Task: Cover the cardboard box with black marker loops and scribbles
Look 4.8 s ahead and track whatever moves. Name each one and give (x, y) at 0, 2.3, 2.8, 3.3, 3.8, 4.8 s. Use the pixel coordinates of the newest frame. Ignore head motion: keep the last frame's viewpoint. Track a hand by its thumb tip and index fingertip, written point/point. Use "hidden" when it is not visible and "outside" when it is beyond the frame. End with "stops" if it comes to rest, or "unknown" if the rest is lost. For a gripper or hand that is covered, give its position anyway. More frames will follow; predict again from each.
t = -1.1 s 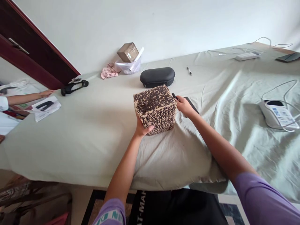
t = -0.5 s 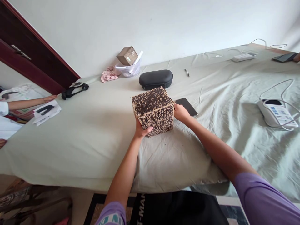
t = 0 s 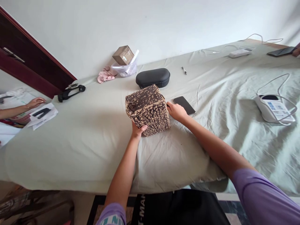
black marker: (169, 106) (185, 91) (185, 89) (189, 94) (188, 106) (177, 117)
left hand: (147, 126)/(138, 110) (137, 117)/(141, 113) unknown
right hand: (167, 107)/(167, 107) (172, 78)/(168, 82) (173, 77)/(170, 85) (180, 91)/(182, 91) (190, 108)/(187, 107) (179, 122)/(174, 121)

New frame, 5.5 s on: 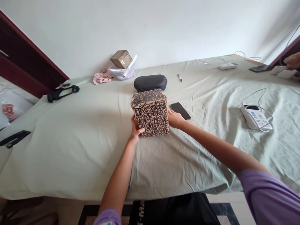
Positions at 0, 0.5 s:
right hand: (165, 119)/(162, 114) (165, 107)/(165, 110)

